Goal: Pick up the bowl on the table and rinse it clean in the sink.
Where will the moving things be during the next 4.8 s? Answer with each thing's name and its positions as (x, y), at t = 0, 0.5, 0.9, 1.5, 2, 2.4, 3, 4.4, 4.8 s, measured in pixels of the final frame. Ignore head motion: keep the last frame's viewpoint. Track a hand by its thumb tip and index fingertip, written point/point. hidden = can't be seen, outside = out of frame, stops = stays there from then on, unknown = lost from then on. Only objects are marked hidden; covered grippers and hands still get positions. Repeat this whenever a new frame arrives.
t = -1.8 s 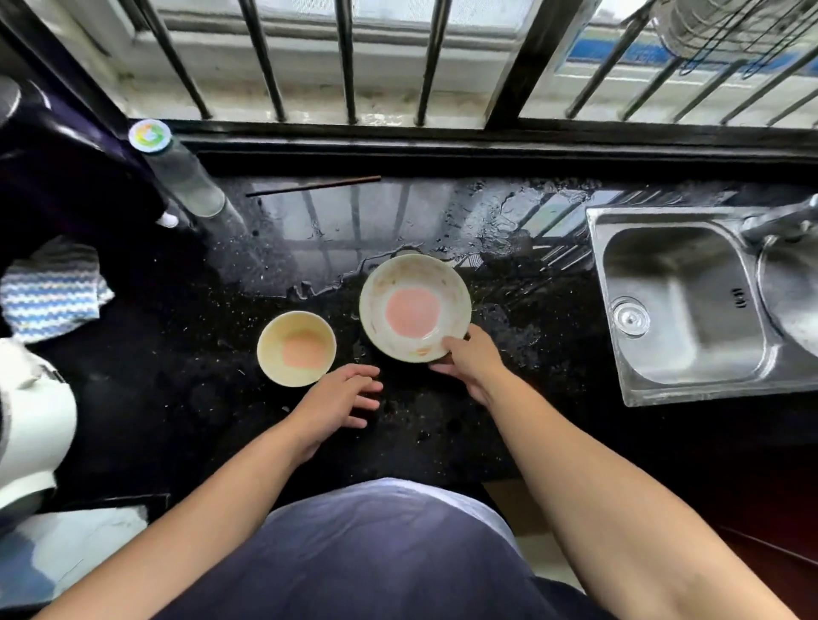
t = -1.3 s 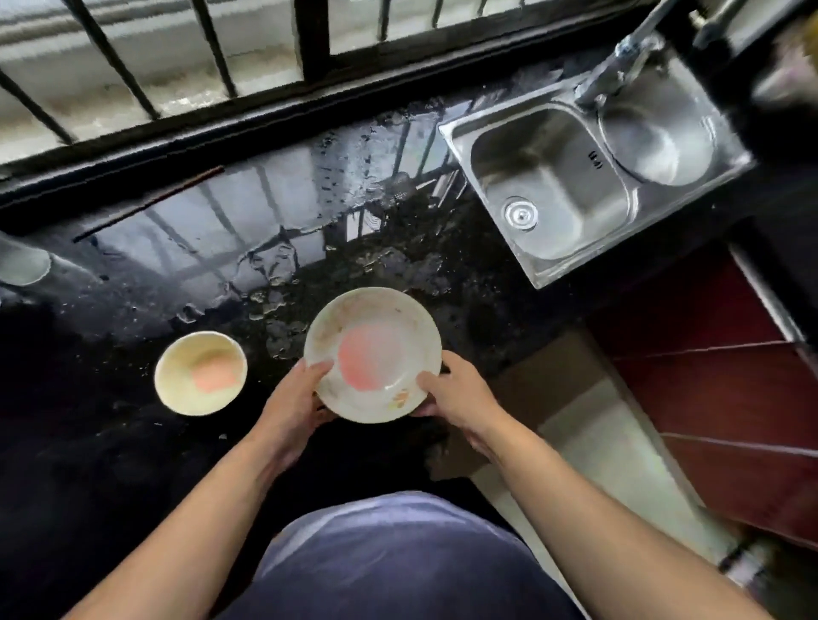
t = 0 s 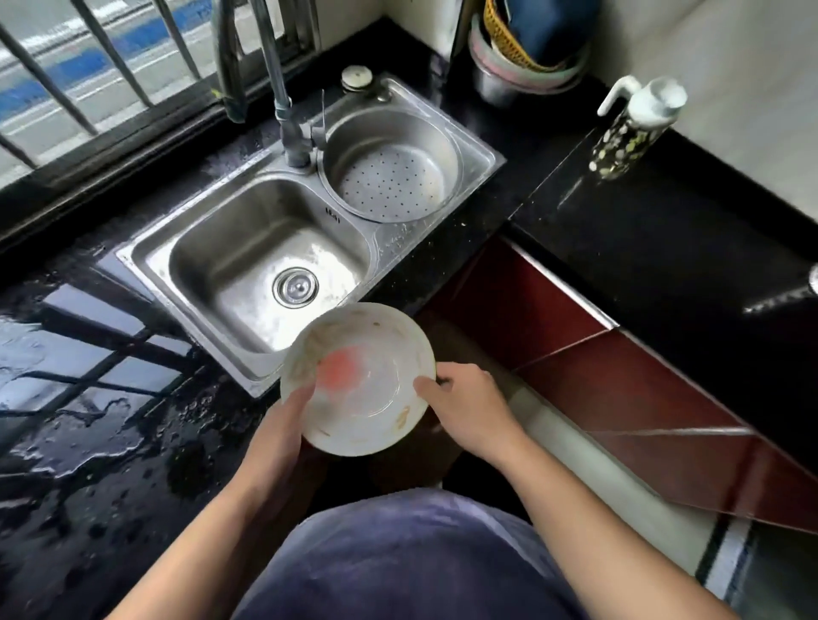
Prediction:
large white patterned bowl: (358, 378) (368, 255) (322, 230) (296, 211) (291, 205) (278, 207) (273, 210) (262, 225) (274, 234)
left hand: (311, 379)/(336, 381) (329, 266)/(346, 269) (282, 245)/(303, 254) (264, 236)/(277, 240) (264, 232)/(275, 233) (255, 232)/(266, 233) (261, 234)/(259, 239) (259, 252)/(256, 250) (267, 257)/(263, 256)
right hand: (422, 377)/(427, 398) (412, 239)/(428, 257) (352, 155)/(357, 183) (316, 129)/(315, 139) (315, 124)/(320, 153) (322, 144)/(312, 151) (304, 216)/(295, 217) (278, 248)/(274, 261) (300, 236)/(303, 245)

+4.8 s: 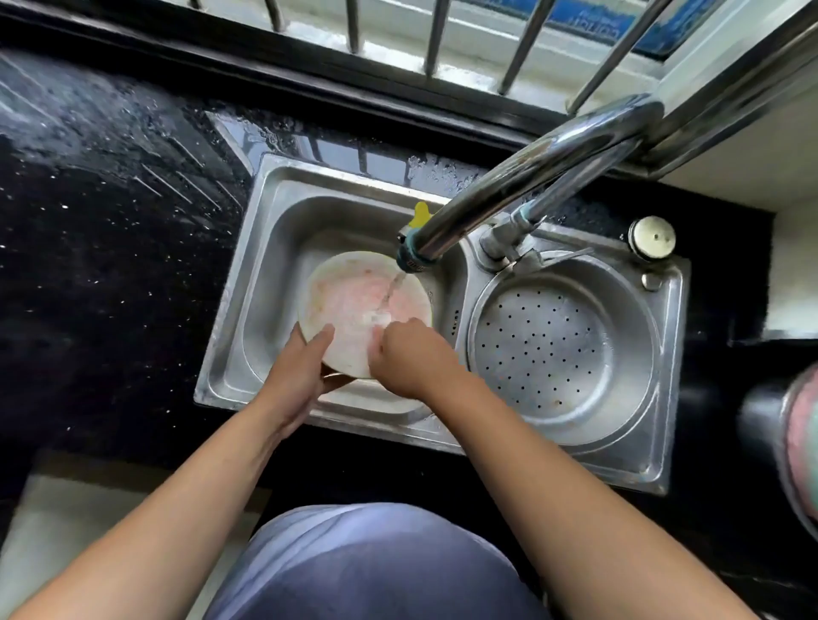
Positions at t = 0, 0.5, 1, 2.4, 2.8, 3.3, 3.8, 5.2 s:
large white patterned bowl: (366, 312) (377, 307) (361, 310) (375, 306) (353, 310) (386, 324) (361, 324) (345, 282)
left hand: (332, 325)/(338, 312) (339, 322)/(346, 306) (328, 323)/(327, 314) (338, 311)/(339, 311) (315, 318)/(318, 321) (352, 327)/(348, 336) (337, 329)/(327, 334) (335, 334)/(326, 308)
right hand: (380, 343)/(380, 342) (347, 336)/(344, 311) (387, 348)/(383, 346) (355, 351)/(343, 317) (362, 355)/(361, 362) (362, 351)/(353, 342) (384, 361)/(382, 352) (380, 372)/(359, 333)

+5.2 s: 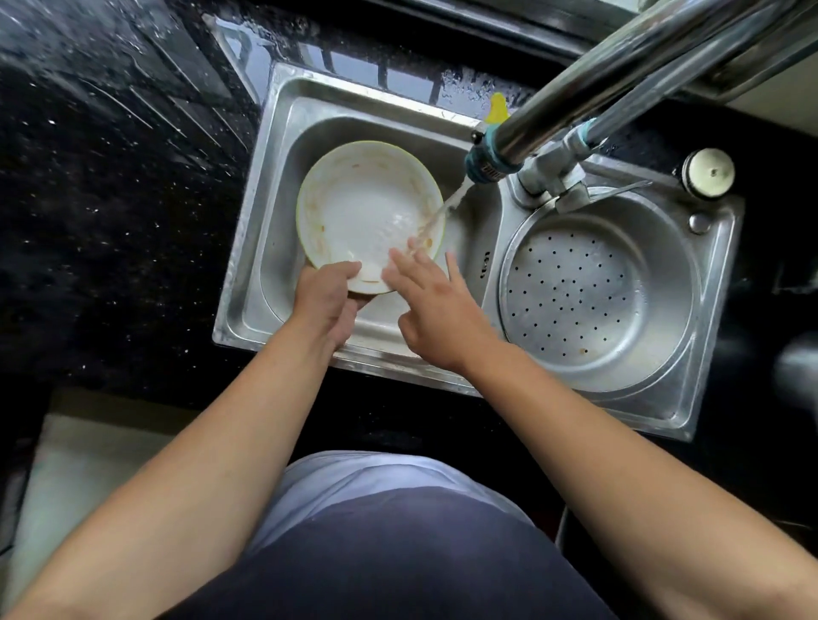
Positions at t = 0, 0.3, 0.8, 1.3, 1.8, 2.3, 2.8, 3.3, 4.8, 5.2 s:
large white patterned bowl: (371, 216) (398, 215) (423, 245) (336, 227) (367, 274) (392, 257) (428, 237) (401, 254) (432, 306) (389, 248)
left hand: (360, 273)/(349, 246) (396, 275)/(405, 260) (368, 283)/(396, 259) (312, 262)/(305, 226) (357, 320)/(370, 292) (369, 287)/(358, 261) (426, 295)/(407, 222) (343, 226)/(378, 230) (393, 238)/(415, 242) (348, 222)/(372, 226)
right hand: (412, 313)/(388, 271) (447, 265)/(452, 214) (459, 244)/(454, 234) (392, 232)/(387, 239) (414, 189)/(430, 230) (419, 245)/(403, 244) (443, 209)/(433, 216) (466, 216)/(453, 235) (403, 229)/(399, 246) (389, 295)/(374, 257)

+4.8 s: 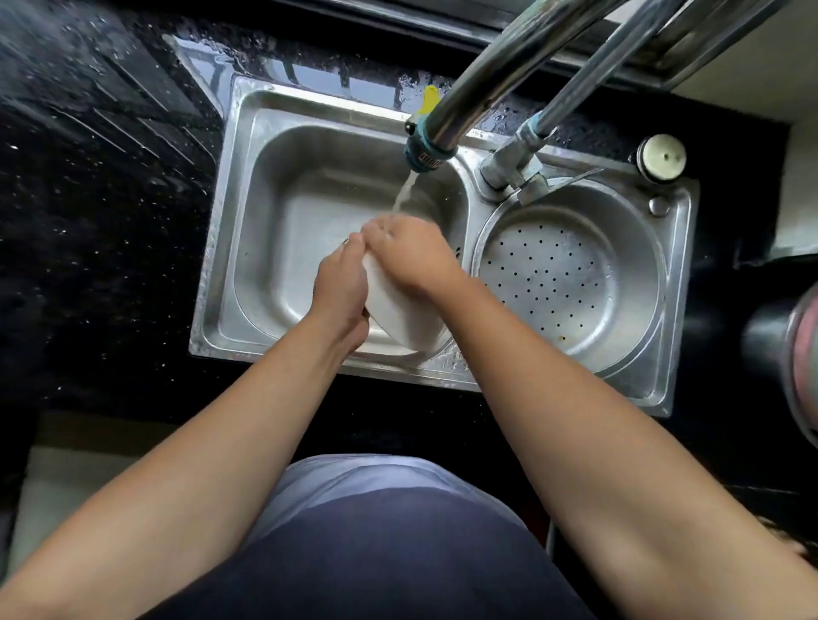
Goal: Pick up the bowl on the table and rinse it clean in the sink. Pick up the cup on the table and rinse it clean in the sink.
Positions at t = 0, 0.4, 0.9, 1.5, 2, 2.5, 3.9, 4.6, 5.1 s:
large white patterned bowl: (401, 300) (356, 247) (398, 265) (462, 256) (576, 286) (519, 261) (518, 283) stops
left hand: (361, 238)/(382, 241) (315, 226)/(340, 228) (378, 249)/(393, 245) (438, 253)/(455, 259) (513, 258)/(507, 252) (490, 348)/(452, 300) (320, 429)/(313, 408) outside outside
right hand: (369, 228)/(367, 245) (357, 292)/(341, 256) (528, 203)/(518, 207) (548, 230)/(538, 226) (623, 279)/(614, 268) (526, 268)/(526, 284) (460, 340)/(461, 328) (218, 542)/(231, 536) (148, 487)/(179, 472)

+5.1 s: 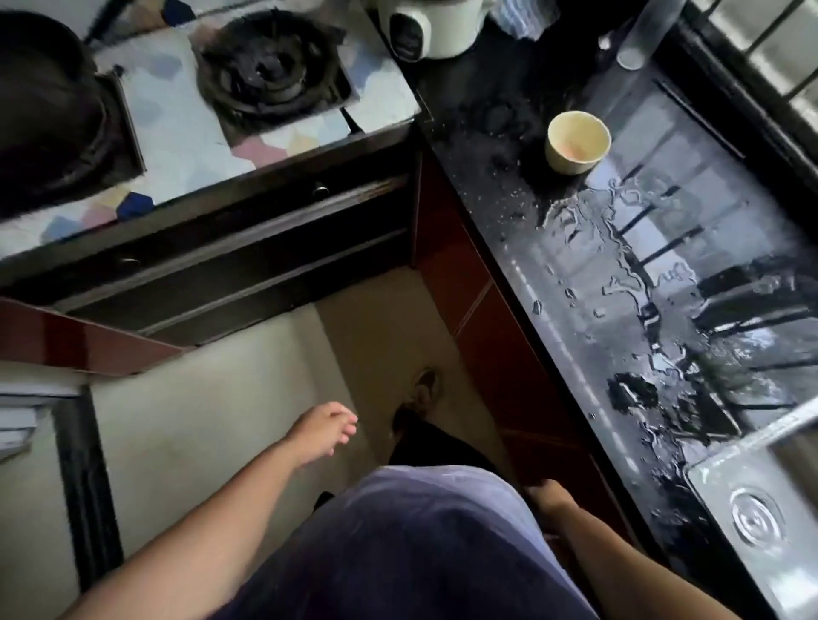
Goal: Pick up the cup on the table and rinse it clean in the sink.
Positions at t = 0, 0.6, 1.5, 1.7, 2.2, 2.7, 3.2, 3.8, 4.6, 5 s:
small cream cup: (578, 142) (578, 142) (596, 157) (615, 226) (685, 525) outside outside outside outside outside
left hand: (342, 419)/(353, 426) (352, 208)/(364, 205) (492, 172)/(517, 139) (545, 215)/(572, 208) (669, 484)/(655, 494) outside outside outside outside outside
right hand: (520, 492)/(530, 502) (434, 188)/(428, 195) (594, 184)/(593, 181) (615, 254)/(610, 259) (701, 575)/(684, 581) outside outside outside outside outside

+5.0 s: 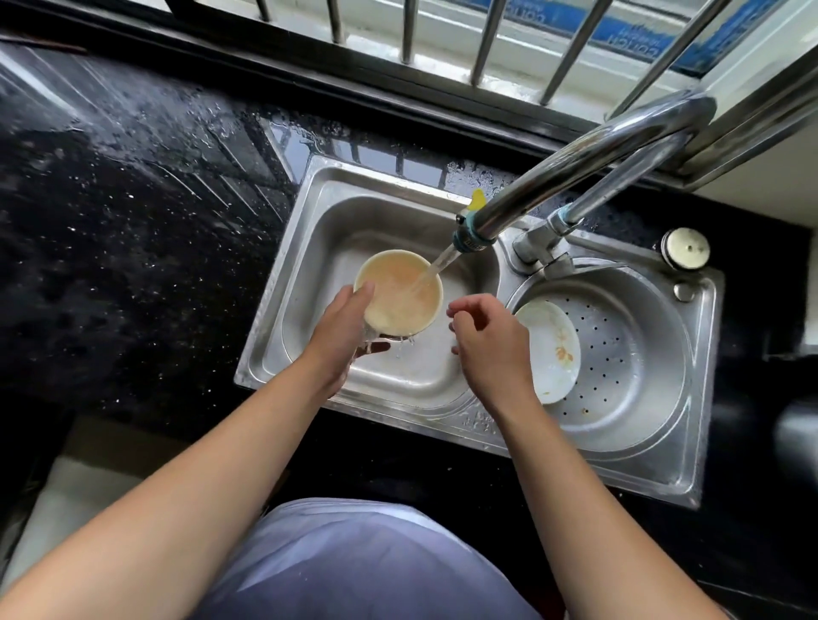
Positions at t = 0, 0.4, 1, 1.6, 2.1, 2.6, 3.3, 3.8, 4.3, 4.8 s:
small cream cup: (399, 294) (400, 286) (399, 296) (398, 303) (375, 293) (396, 300) (424, 332) (534, 342) (642, 316) (601, 298)
left hand: (372, 282)/(383, 287) (377, 286)/(388, 292) (387, 295)/(380, 302) (377, 297)/(375, 313) (353, 310)/(390, 324) (372, 286)/(394, 289) (412, 361)/(406, 361) (517, 326)/(536, 320) (534, 412)/(474, 361) (527, 421)/(477, 357)
right hand: (462, 315)/(447, 311) (374, 310)/(362, 324) (383, 343)/(375, 319) (405, 345)/(399, 350) (381, 303)/(381, 325) (439, 320)/(419, 334) (561, 281)/(561, 276) (574, 322)/(550, 321) (657, 307)/(639, 305) (615, 282)/(604, 295)

